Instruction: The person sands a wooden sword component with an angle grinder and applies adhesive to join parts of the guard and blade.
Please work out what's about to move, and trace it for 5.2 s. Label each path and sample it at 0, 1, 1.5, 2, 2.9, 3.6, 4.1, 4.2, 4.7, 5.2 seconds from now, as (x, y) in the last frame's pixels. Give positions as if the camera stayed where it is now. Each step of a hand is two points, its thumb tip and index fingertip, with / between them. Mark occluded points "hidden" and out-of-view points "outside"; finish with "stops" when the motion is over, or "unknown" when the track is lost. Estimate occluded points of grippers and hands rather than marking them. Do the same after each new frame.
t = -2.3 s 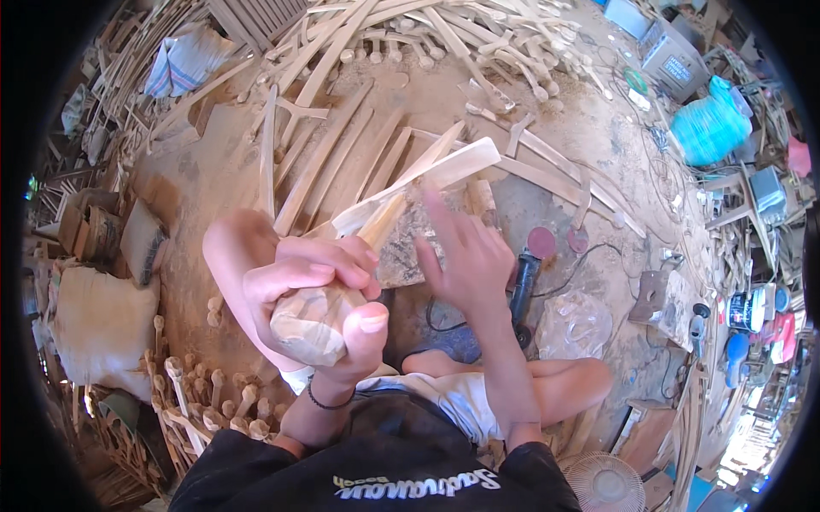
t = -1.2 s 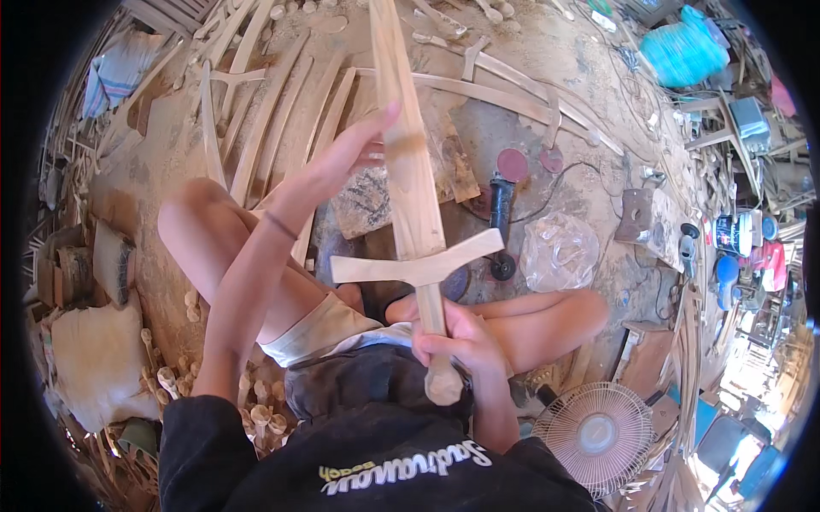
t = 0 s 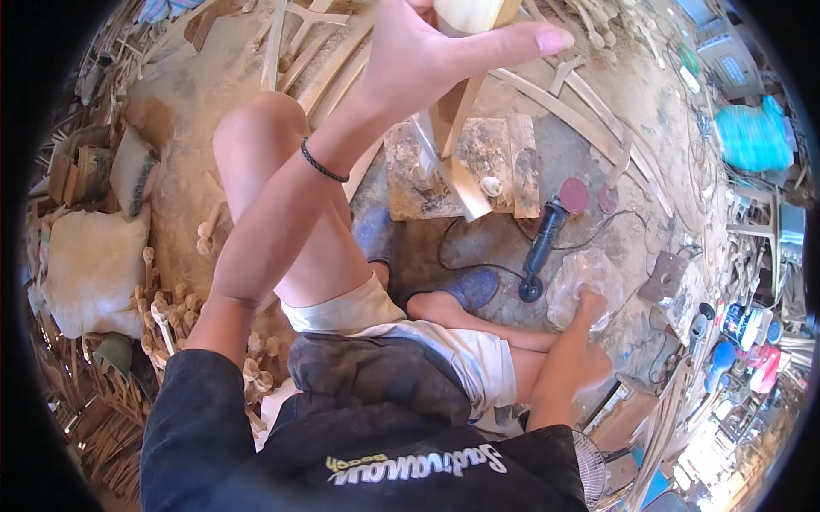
wooden sword with crossguard: (451, 109) (460, 139) (453, 135) (452, 136) (450, 131) (449, 133) (440, 135) (439, 134) (445, 132) (446, 129)
small white glue bottle: (491, 187) (491, 187) (491, 187) (491, 187) (495, 186) (483, 207) (475, 200) (473, 200) (474, 197) (491, 194)
left hand: (545, 44)/(522, 35) (560, 92)/(556, 50) (555, 124)/(566, 76) (553, 131)/(566, 87) (531, 125)/(529, 88) (539, 121)/(540, 88) (545, 116)/(575, 76) (546, 113)/(575, 70) (544, 119)/(564, 82) (533, 124)/(533, 82)
right hand: (590, 291)/(593, 300) (468, 196)/(477, 167) (466, 204)/(465, 185) (469, 211)/(465, 189) (491, 195)/(513, 177) (477, 221)/(492, 201) (473, 218)/(490, 192) (472, 218)/(490, 192) (479, 216)/(492, 194) (494, 213)/(507, 192)

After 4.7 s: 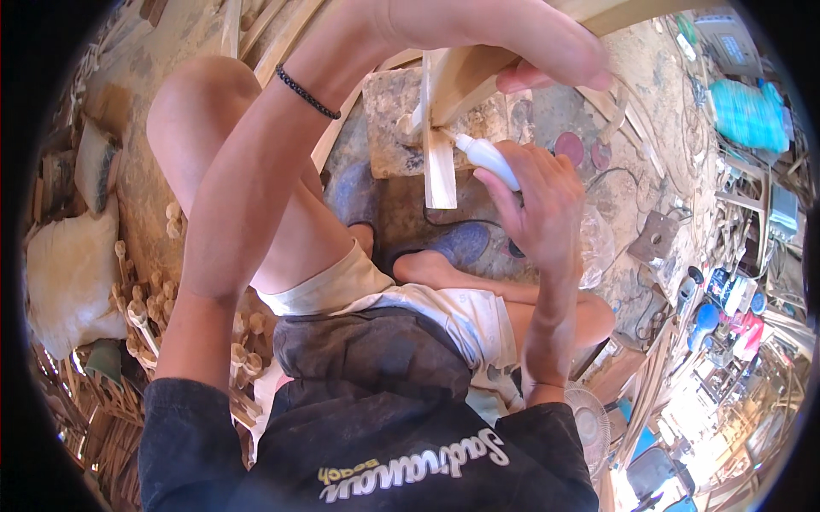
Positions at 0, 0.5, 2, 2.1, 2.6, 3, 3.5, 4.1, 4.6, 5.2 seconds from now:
wooden sword with crossguard: (461, 79) (462, 76) (498, 83) (480, 71) (459, 69) (461, 77) (459, 79) (464, 84) (465, 88) (455, 91)
small white glue bottle: (488, 160) (508, 157) (539, 137) hidden hidden hidden hidden hidden (469, 130) (487, 151)
left hand: (600, 79)/(619, 39) (576, 80)/(579, 32) (559, 41)/outside (540, 1)/outside outside (576, 1)/outside (589, 16)/outside (576, 37)/(585, 1) (571, 65)/(580, 14) (586, 74)/(604, 33)
right hand: (482, 176)/(497, 151) (497, 172)/(512, 149) (581, 222)/(584, 229) (597, 212)/(598, 211) (465, 143)/(495, 108) (460, 155)/(477, 127) (459, 170)/(480, 130) (478, 157)/(486, 138) (456, 142)/(471, 115) (481, 170)/(501, 142)

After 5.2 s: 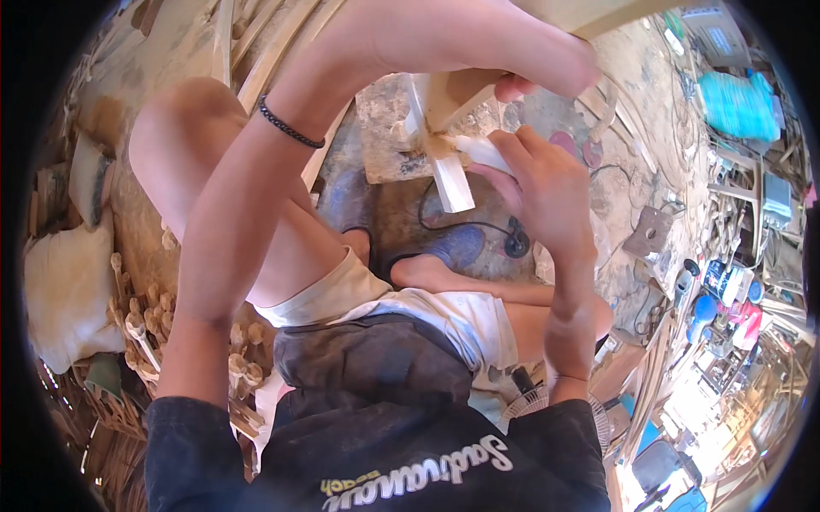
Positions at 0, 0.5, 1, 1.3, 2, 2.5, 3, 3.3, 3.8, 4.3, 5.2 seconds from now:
wooden sword with crossguard: (451, 93) (448, 94) (464, 94) (458, 102) (445, 115) (468, 91) (467, 82) (461, 74) (456, 74) (455, 80) (450, 86)
small white glue bottle: (483, 152) (488, 150) (479, 126) stops
left hand: (579, 73)/(595, 32) (576, 80)/(606, 31) (616, 80)/(612, 41) (650, 79)/(638, 42) (622, 87)/(625, 47) (564, 68)/(576, 39) (550, 40)/(554, 16) (523, 22)/outside (516, 12)/outside (500, 46)/outside (494, 64)/(534, 13)
right hand: (476, 172)/(495, 143) (491, 168)/(504, 140) (471, 133)/(481, 120) (566, 184)/(567, 184) (560, 234)/(562, 241) (557, 230)/(564, 233) (543, 169)/(543, 166) (447, 99)/(448, 91) (423, 154)/(439, 107) (450, 156)/(422, 126) (507, 142)/(518, 139)

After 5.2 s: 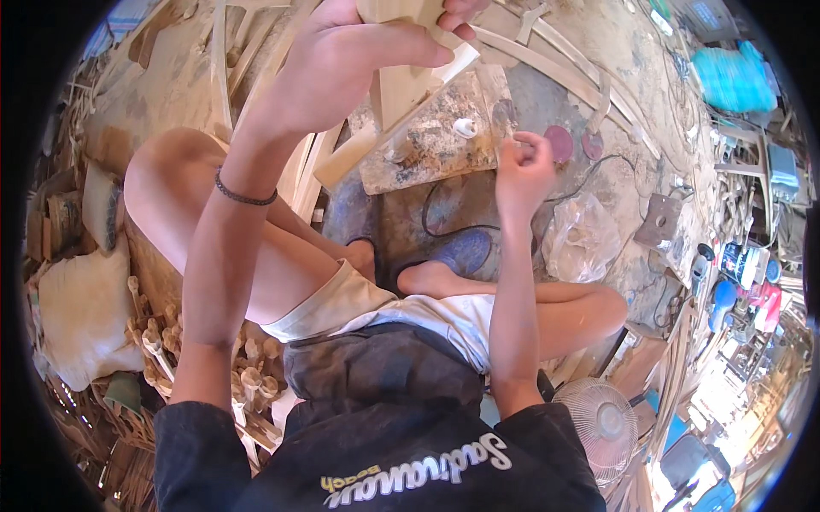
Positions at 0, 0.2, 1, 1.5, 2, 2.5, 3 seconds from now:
wooden sword with crossguard: (400, 87) (403, 87) (397, 88) (395, 91) (399, 87) (425, 86) (429, 95)
small white glue bottle: (466, 128) (467, 129) (435, 156) (430, 151) (433, 144) (456, 147) (458, 140)
left hand: (438, 59)/(467, 3) (442, 63)/(477, 2) (448, 59)/(491, 5) (446, 65)/(498, 4) (441, 66)/(479, 11) (505, 16)/outside (497, 61)/outside
right hand: (496, 140)/(507, 136) (455, 141)/(471, 130) (425, 172)/(447, 152) (431, 164)/(453, 145) (444, 151)/(466, 135) (457, 152)/(467, 136) (588, 225)/(585, 234)

